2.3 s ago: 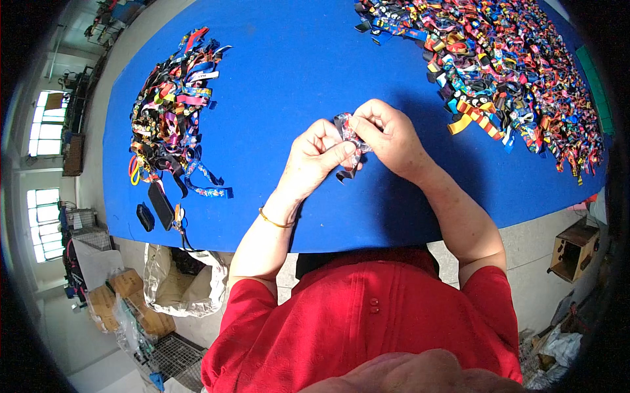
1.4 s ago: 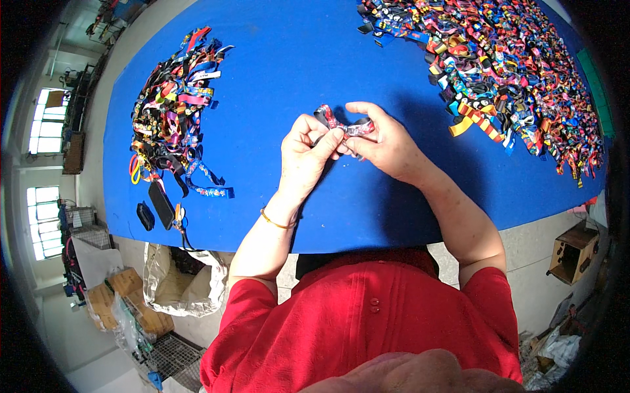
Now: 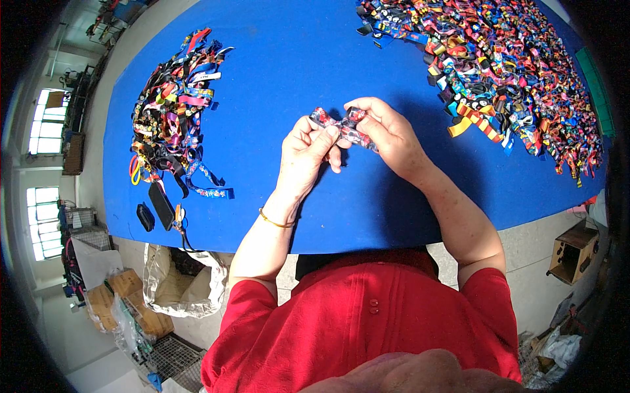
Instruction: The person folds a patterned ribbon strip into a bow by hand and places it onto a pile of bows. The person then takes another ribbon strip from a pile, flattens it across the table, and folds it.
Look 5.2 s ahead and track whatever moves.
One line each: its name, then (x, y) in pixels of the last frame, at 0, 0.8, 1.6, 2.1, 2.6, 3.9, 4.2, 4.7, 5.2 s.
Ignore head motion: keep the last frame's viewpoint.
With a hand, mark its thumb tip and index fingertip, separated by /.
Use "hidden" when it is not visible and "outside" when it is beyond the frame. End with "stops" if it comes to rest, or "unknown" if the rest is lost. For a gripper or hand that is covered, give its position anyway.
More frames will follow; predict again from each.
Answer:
red and black patterned ribbon bow: (341, 129) (346, 129) (346, 132) (346, 131) (344, 140) (342, 142) (344, 144) (342, 139) (344, 133)
left hand: (332, 125)/(334, 128) (338, 130)/(338, 126) (326, 130)/(334, 127) (323, 126)/(337, 125) (334, 134)/(336, 129) (319, 127)/(336, 147) (321, 135)/(333, 152) (303, 121)/(338, 145) (320, 124)/(339, 141)
right hand: (362, 119)/(350, 111) (364, 117)/(352, 107) (363, 115)/(355, 115) (364, 115)/(355, 116) (359, 122)/(353, 123) (353, 127)/(336, 132) (354, 123)/(337, 136) (347, 137)/(336, 137) (350, 141)/(341, 127)

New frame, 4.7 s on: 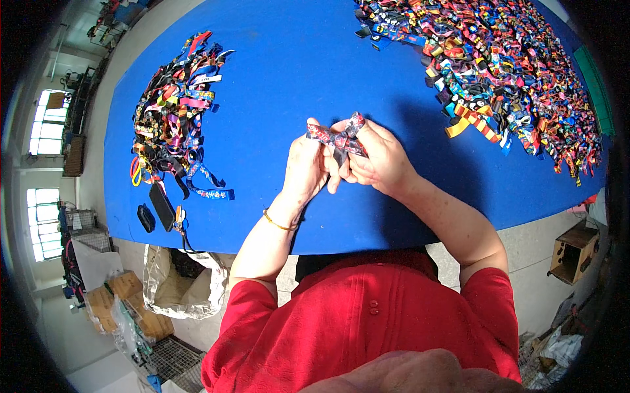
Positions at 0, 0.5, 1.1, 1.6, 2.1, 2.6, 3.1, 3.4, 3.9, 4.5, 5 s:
red and black patterned ribbon bow: (341, 140) (343, 135) (343, 132) (322, 123) (328, 133) (329, 130) (326, 133) (330, 131) (331, 130) (337, 136) (337, 136)
left hand: (303, 123)/(337, 146) (319, 126)/(338, 143) (338, 132)/(342, 143) (320, 122)/(323, 133) (328, 130)/(322, 145) (332, 132)/(327, 143) (309, 145)/(306, 147) (308, 127)/(307, 121) (331, 146)/(332, 140) stops
right hand: (346, 138)/(335, 138) (349, 142)/(340, 129) (359, 119)/(346, 132) (340, 137)/(346, 154) (357, 135)/(368, 134) (351, 143)/(335, 130) (343, 148)/(332, 133) (344, 150)/(335, 133) (347, 145)/(342, 130) (419, 33)/(420, 28) (408, 36)/(414, 26)

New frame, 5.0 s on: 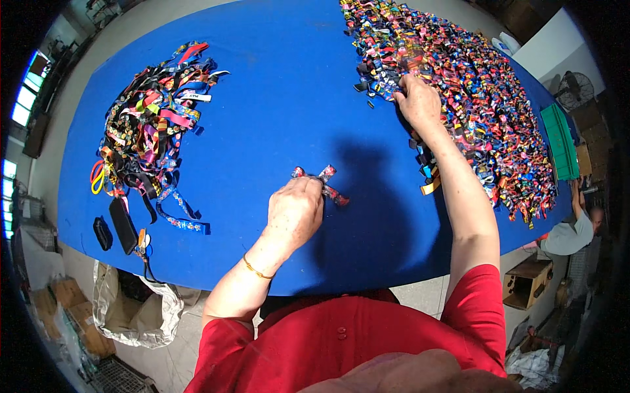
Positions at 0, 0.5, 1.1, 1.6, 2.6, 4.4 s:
left hand: (316, 194)/(317, 188) (317, 194)/(317, 188) (317, 194)/(315, 191) (317, 193)/(315, 190) (317, 193)/(317, 187) (328, 202)/(323, 193)
right hand: (397, 95)/(404, 86) (396, 88)/(397, 89) (400, 94)/(404, 90) (393, 100)/(396, 95) (402, 93)/(406, 86) (340, 194)/(330, 176)

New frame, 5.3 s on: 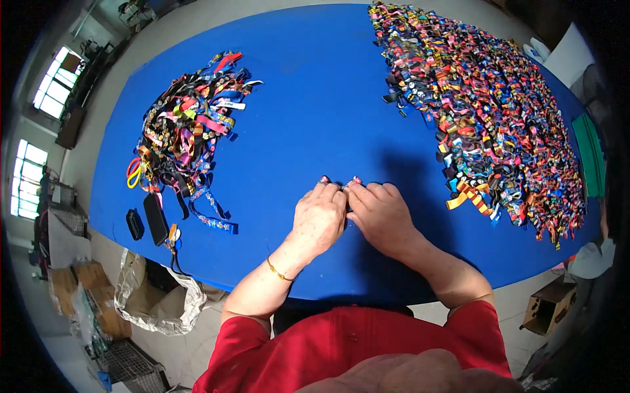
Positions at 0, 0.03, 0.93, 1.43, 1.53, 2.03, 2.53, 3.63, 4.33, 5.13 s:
red and black patterned ribbon bow: (342, 188) (342, 187) (337, 191) (336, 188) (335, 189) (328, 185) (328, 186) (328, 185) (327, 185) (333, 186)
left hand: (343, 204)/(342, 197) (342, 204)/(341, 197) (306, 205)/(302, 199) (308, 182)/(301, 181) (312, 183)/(304, 183) (427, 319)/(434, 312) (467, 327)/(466, 318) (446, 362)/(461, 354) (466, 352)/(475, 339) (470, 313)/(466, 307)
right hand: (354, 216)/(352, 192) (353, 216)/(351, 192) (351, 214)/(350, 189) (351, 212)/(348, 188) (347, 213)/(346, 189) (336, 205)/(339, 186) (336, 207)/(338, 190) (335, 206)/(338, 189) (335, 205)/(338, 189) (347, 208)/(344, 188)

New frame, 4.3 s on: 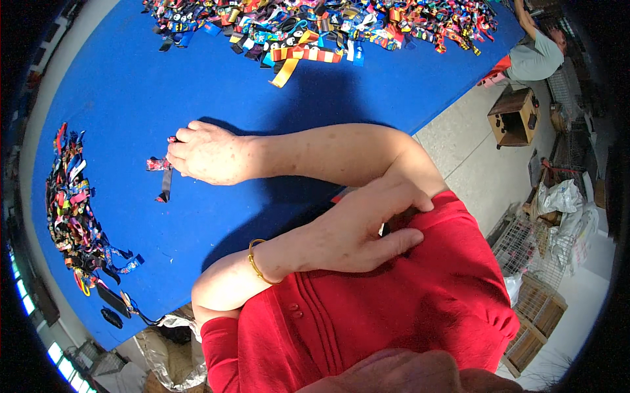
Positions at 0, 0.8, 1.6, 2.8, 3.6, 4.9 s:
left hand: (421, 234)/(424, 211) (403, 176)/(393, 173) unknown
right hand: (186, 173)/(179, 158) (196, 167)/(181, 154) (196, 171)/(177, 157) (196, 172)/(177, 159) (199, 171)/(176, 159) (202, 167)/(180, 155)

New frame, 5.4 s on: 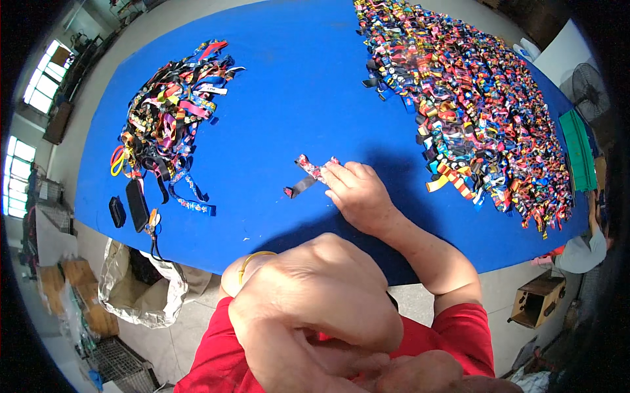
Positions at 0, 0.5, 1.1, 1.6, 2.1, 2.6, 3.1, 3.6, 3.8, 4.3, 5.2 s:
left hand: (364, 367)/(359, 366) (332, 390)/outside (301, 383)/(310, 375) outside outside outside (354, 298)/(357, 294) (341, 98)/(359, 99) (337, 96)/(360, 96) (345, 106)/(369, 106) (336, 87)/(379, 103)

